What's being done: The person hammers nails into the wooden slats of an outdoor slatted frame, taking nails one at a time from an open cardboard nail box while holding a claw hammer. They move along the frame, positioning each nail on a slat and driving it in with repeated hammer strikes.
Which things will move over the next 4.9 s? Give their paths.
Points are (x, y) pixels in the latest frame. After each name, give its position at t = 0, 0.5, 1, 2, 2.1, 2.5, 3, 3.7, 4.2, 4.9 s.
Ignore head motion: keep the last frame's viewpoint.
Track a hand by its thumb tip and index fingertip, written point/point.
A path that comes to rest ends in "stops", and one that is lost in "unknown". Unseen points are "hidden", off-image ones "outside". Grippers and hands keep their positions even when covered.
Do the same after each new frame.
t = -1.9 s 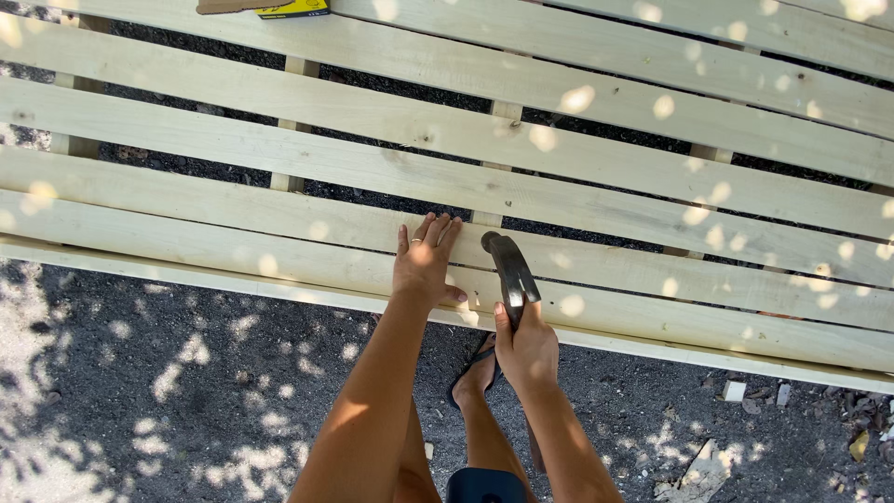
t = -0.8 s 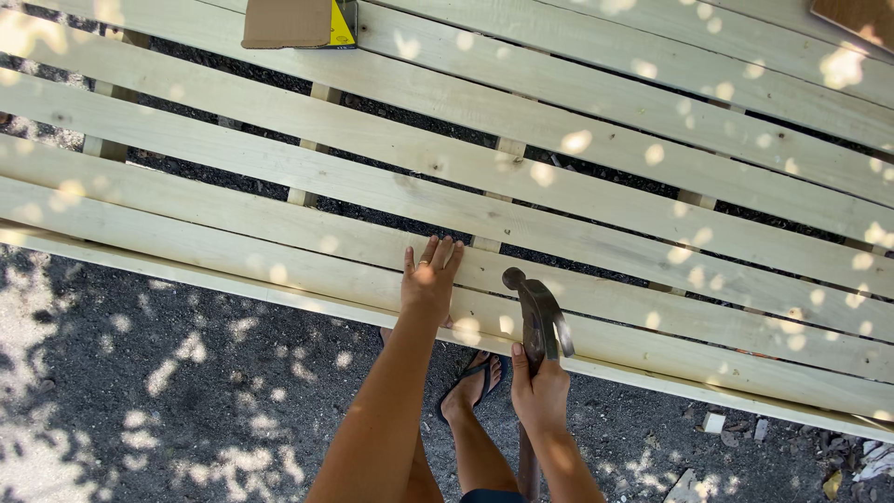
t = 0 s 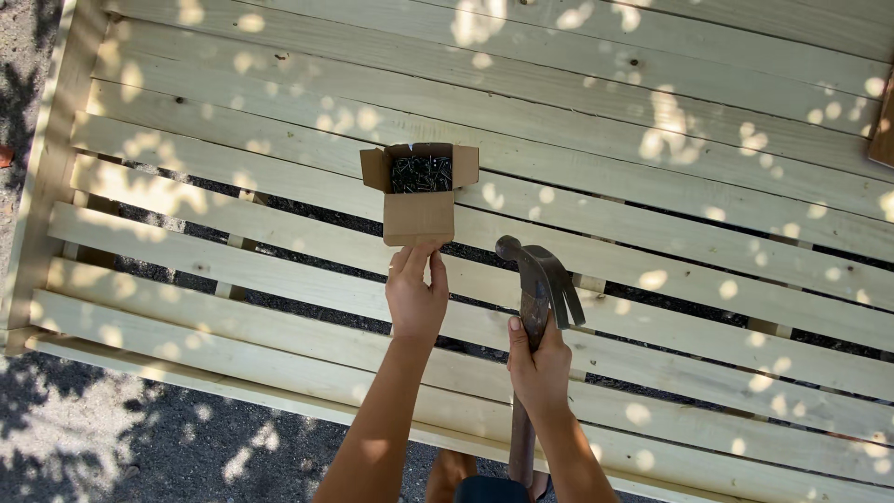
claw hammer: (535, 314) (515, 287) (542, 291) (636, 358) (641, 370) (626, 399) (622, 401) (623, 400) (620, 400) (613, 395)
small metal nail: hidden hidden hidden (546, 312) (549, 320) (557, 343) (554, 340) (553, 340) (563, 346) (561, 345)
left hand: (435, 253)/(438, 242) (414, 188)/(413, 190) (404, 190)/(404, 192) (543, 295)/(537, 302) (543, 304)/(541, 310) (556, 336)/(556, 334) (552, 340)/(550, 334) (548, 342)/(549, 341) (559, 346)/(560, 345) (560, 346)/(546, 339)
right hand: (512, 318)/(519, 321) (492, 292)/(498, 302) (519, 297)/(522, 306) (614, 360)/(615, 364) (620, 370)/(619, 375) (607, 402)/(609, 409) (604, 406)/(607, 414) (604, 405)/(609, 416) (599, 406)/(607, 415) (596, 410)/(612, 397)

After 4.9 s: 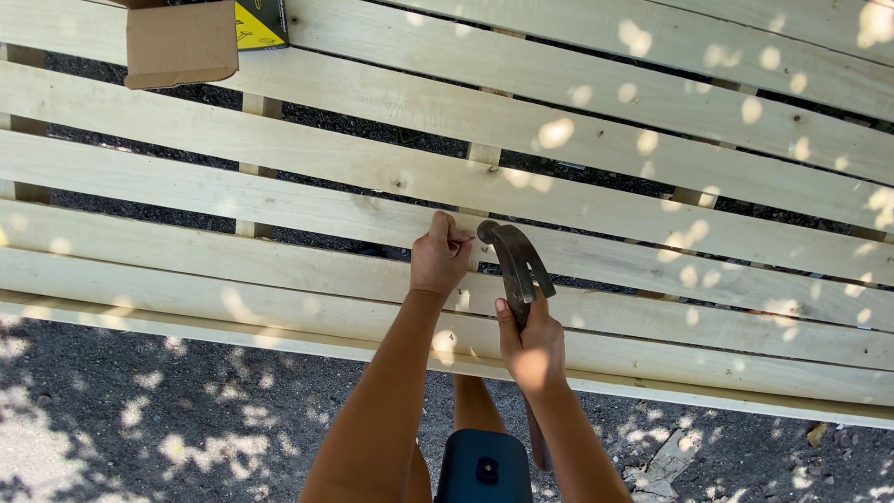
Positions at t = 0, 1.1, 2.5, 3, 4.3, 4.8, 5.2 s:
claw hammer: (520, 286) (519, 284) (526, 303) (500, 292) (522, 292) (497, 268) (412, 181)
long pale wooden slat: (481, 249) (481, 249) (481, 249) (464, 240) (471, 245) stops
left hand: (472, 239)/(453, 231) (471, 240)/(451, 229) (438, 244)/(460, 223) (440, 243)/(459, 224) (458, 268)/(438, 211) (411, 245)/(411, 214) (264, 100)/(267, 71)
right hand: (499, 303)/(520, 289) (498, 303)/(521, 289) (498, 316)/(512, 305) (487, 306)/(505, 291) (498, 301)/(507, 309) (471, 274)/(482, 281) (383, 184)/(406, 178)

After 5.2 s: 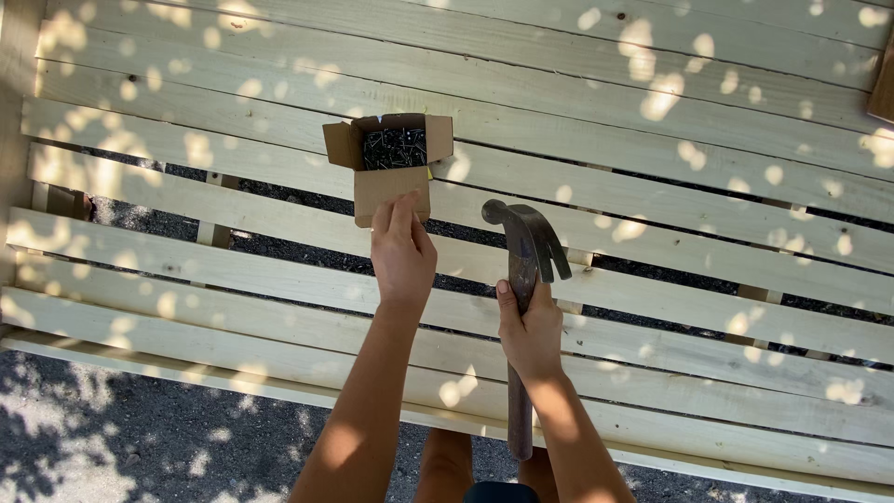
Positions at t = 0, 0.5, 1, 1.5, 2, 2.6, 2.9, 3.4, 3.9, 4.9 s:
claw hammer: (524, 279) (500, 252) (577, 285) (643, 326) (625, 332) (631, 327) (625, 325) (626, 325) (606, 336) (607, 335)
small metal nail: hidden hidden hidden (548, 260) (546, 276) (548, 277) (550, 272) (553, 274) (557, 283) (557, 287)
left hand: (411, 217)/(417, 197) (387, 158)/(389, 162) (385, 126)/(378, 135) (545, 252)/(543, 252) (545, 271)/(545, 267) (546, 275)/(544, 273) (550, 275)/(549, 272) (550, 275)/(549, 275) (552, 284)/(546, 261) (555, 289)/(546, 264)
right hand: (501, 282)/(516, 276) (476, 254)/(488, 260) (554, 286)/(556, 293) (621, 332)/(621, 335) (605, 337)/(609, 343) (609, 332)/(613, 340) (604, 331)/(608, 335) (605, 329)/(608, 334) (588, 345)/(600, 348) (588, 347)/(601, 343)

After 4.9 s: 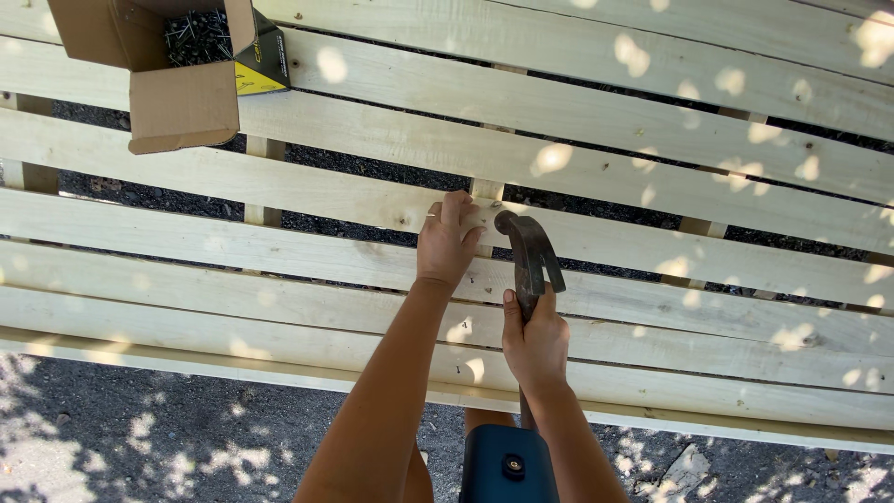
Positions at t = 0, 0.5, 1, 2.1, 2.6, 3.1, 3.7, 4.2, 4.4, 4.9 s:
claw hammer: (531, 279) (510, 272) (525, 261) (516, 264) (524, 264) (546, 276) (503, 235) (400, 166) (410, 166) (466, 188)
left hand: (481, 228)/(468, 199) (469, 232)/(463, 196) (470, 230)/(468, 194) (470, 232)/(470, 197) (446, 211)/(458, 184) (434, 228)/(449, 197) (405, 198)/(404, 175) (240, 54)/(245, 63) (264, 86)/(267, 89) (253, 86)/(257, 89)
right hand: (508, 294)/(526, 289) (500, 293)/(522, 295) (506, 274)/(529, 263) (502, 283)/(522, 280) (505, 276)/(522, 274) (524, 284)/(533, 295) (481, 256)/(495, 248) (371, 186)/(390, 189) (381, 187)/(395, 185) (432, 200)/(445, 201)

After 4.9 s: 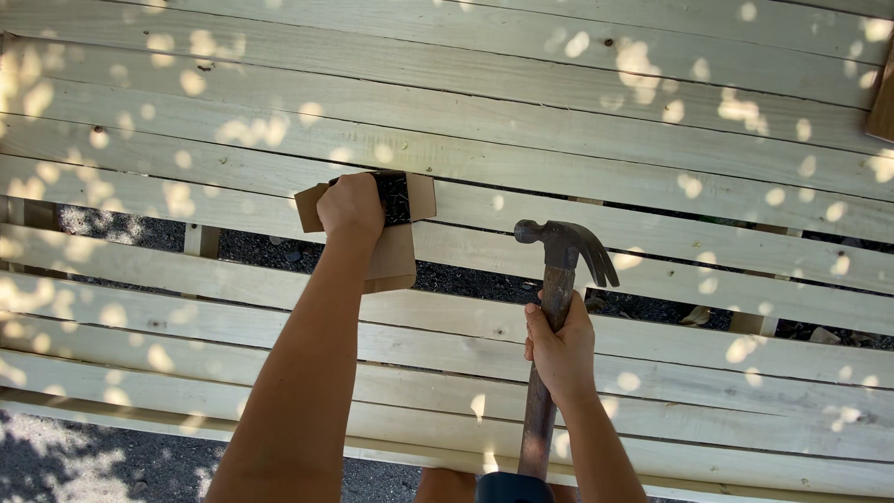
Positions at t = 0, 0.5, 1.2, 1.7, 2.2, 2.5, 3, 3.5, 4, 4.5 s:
claw hammer: (557, 293) (537, 296) (623, 297) (644, 317) (629, 323) (631, 317) stops
small metal nail: hidden hidden (505, 212) (542, 258) (546, 261) (547, 263) (551, 266) stops
left hand: (366, 203)/(367, 205) (362, 196)/(363, 198) (513, 218)/(503, 209) (539, 259)/(541, 252) (544, 261)/(543, 256) (547, 262)/(545, 257) (551, 265)/(550, 258) (550, 264)/(551, 260) (550, 268)/(545, 246) (553, 268)/(545, 244)
right hand: (529, 303)/(539, 303) (511, 310)/(518, 304) (594, 308)/(602, 306) (617, 328)/(624, 320) (604, 334)/(612, 329) stops

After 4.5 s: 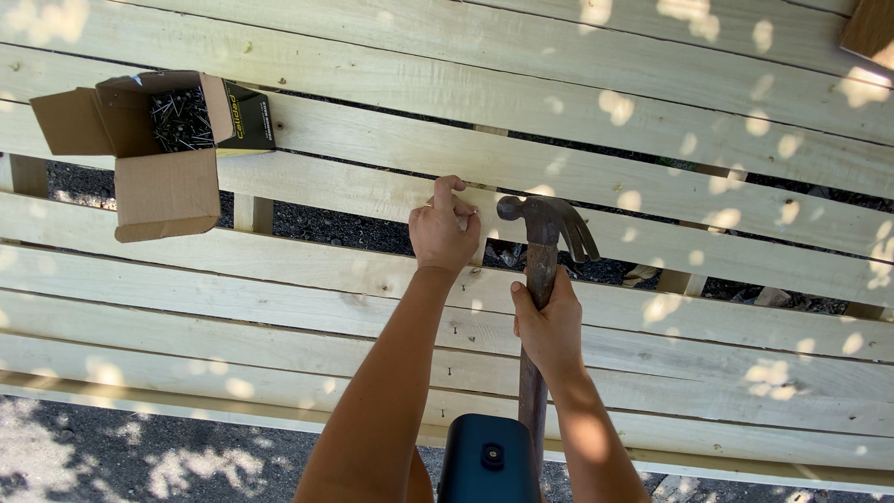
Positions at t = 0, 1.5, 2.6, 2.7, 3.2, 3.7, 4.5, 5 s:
claw hammer: (541, 270) (518, 262) (541, 271) (532, 267) (533, 270) (527, 267) (559, 275) (536, 291)
long pale wooden slat: (485, 214) (485, 214) (485, 214) (485, 214) (485, 214) (485, 214) (475, 212) (475, 237)
left hand: (472, 215)/(461, 186) (475, 212)/(464, 188) (444, 223)/(448, 180) (445, 222)/(451, 184) (446, 226)/(453, 189) (446, 224)/(456, 189) (444, 224)/(448, 179) (443, 238)/(442, 206)
right hand: (513, 282)/(524, 281) (499, 278)/(523, 263) (523, 277)/(531, 282) (515, 278)/(526, 277) (506, 286)/(522, 279) (501, 281)/(519, 269) (537, 284)/(541, 294) (518, 300)/(524, 310)

